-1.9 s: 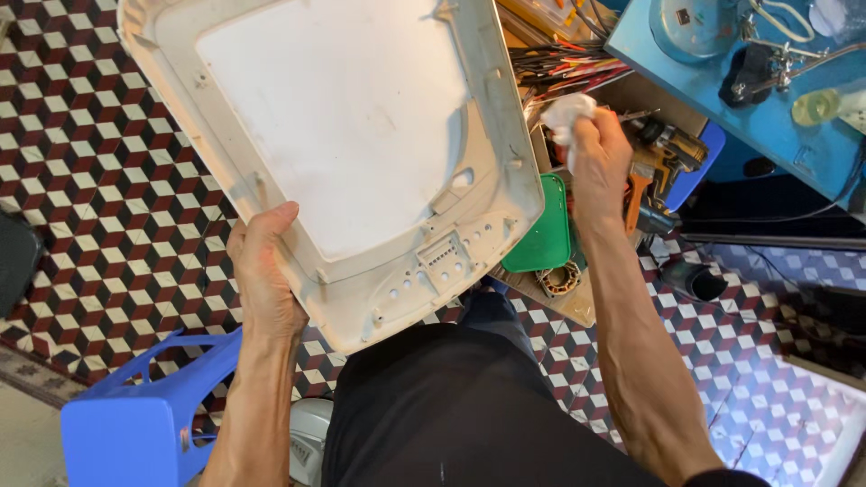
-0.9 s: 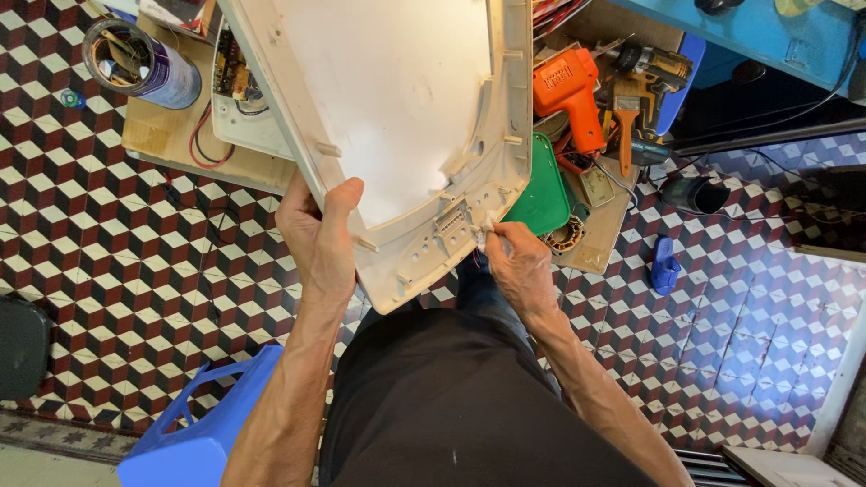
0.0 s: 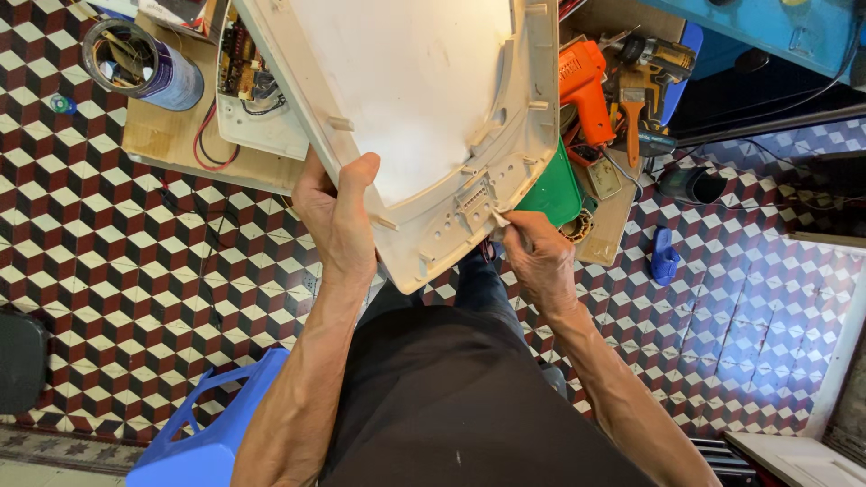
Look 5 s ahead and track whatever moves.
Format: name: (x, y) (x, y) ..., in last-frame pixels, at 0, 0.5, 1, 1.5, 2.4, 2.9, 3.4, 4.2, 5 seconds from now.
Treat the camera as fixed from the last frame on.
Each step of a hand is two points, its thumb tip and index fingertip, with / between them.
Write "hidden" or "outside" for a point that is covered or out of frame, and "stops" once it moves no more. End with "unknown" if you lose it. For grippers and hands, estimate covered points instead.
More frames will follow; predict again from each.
white plastic cooker top cover: (413, 81) (370, 78) (207, 226) outside outside outside outside stops
crumpled white tissue: (498, 225) (412, 302) (395, 293) (242, 417) (190, 393) (148, 461) outside (222, 57) outside
left hand: (365, 164)/(366, 136) (343, 167)/(338, 140) (215, 324)/(218, 295) outside outside outside outside (106, 20)/(115, 4) outside/(156, 17)
right hand: (500, 232)/(496, 222) (430, 295)/(423, 281) (408, 296)/(392, 286) (244, 417)/(240, 402) (188, 398)/(198, 394) (151, 457)/(160, 457) (6, 203)/(9, 204) (216, 46)/(238, 50) outside

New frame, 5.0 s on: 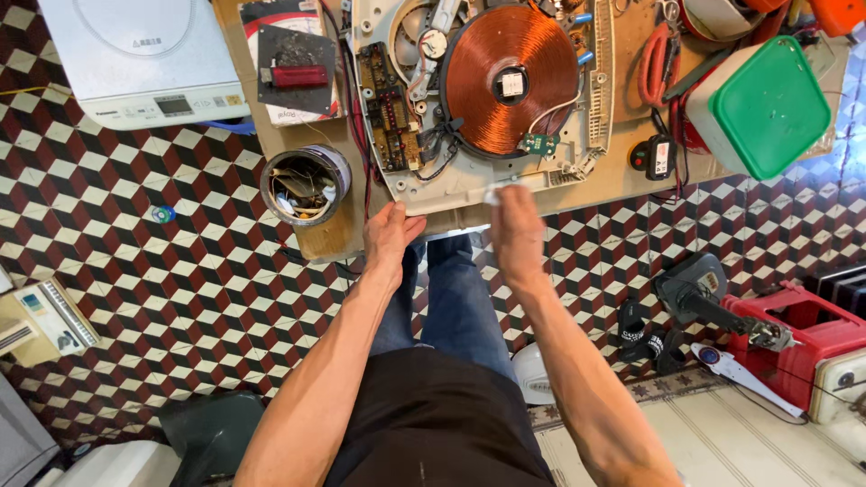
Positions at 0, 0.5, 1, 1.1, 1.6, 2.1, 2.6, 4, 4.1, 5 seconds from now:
crumpled white tissue: (494, 198) (415, 216) (585, 183) (583, 180) (574, 205) (497, 211) (462, 221) (437, 236) (473, 232) (537, 253)
left hand: (400, 204)/(400, 201) (401, 200)/(414, 204) (401, 203)/(407, 203) (402, 201)/(407, 202) (402, 201)/(407, 204) (411, 203)/(412, 204) (415, 212)/(420, 216) (411, 208)/(408, 206) (410, 208)/(407, 207) (506, 244)/(507, 236)
right hand: (494, 207)/(492, 196) (418, 227)/(416, 210) (587, 187)/(595, 174) (585, 190)/(588, 175) (575, 208)/(576, 203) (502, 207)/(508, 205) (468, 215)/(475, 211) (440, 232)/(442, 224) (475, 236)/(478, 222) (560, 254)/(550, 243)

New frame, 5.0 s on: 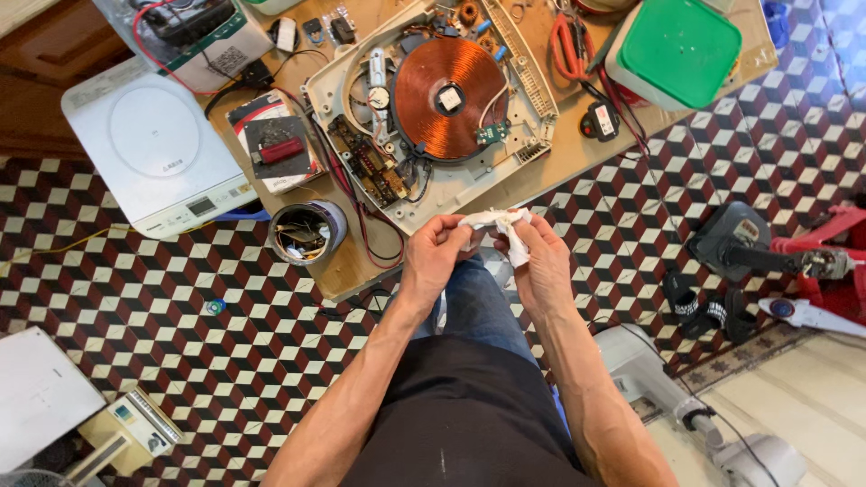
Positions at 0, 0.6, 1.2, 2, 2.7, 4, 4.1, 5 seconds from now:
crumpled white tissue: (501, 227) (497, 197) (576, 92) (552, 57) outside (543, 14) (535, 20) outside
left hand: (467, 226)/(470, 221) (481, 225)/(470, 193) outside outside/(446, 7) outside/(449, 8) outside/(455, 4) outside/(455, 7) (371, 111)/(350, 117)
right hand: (522, 222)/(512, 216) (514, 186)/(502, 176) (576, 94)/(575, 88) (551, 57)/(550, 49) outside (531, 1)/(535, 8) (527, 11)/(532, 20) outside

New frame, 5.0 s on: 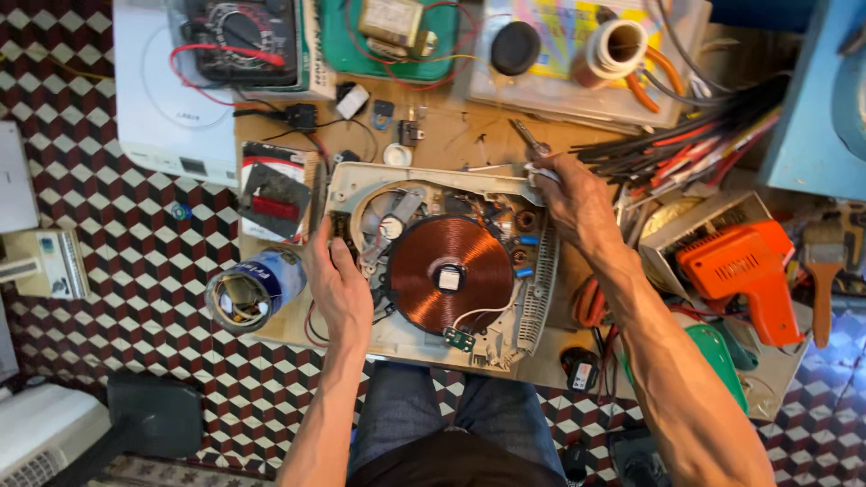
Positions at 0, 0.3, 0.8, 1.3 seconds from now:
crumpled white tissue: (539, 173) (471, 163) (364, 151) (400, 144)
left hand: (341, 240)/(326, 219) (332, 246)/(331, 232) (330, 239)/(343, 223) (351, 281)/(362, 267)
right hand: (534, 175)/(535, 161) (469, 171)/(467, 157) (365, 156)/(366, 148) (410, 166)/(407, 154)

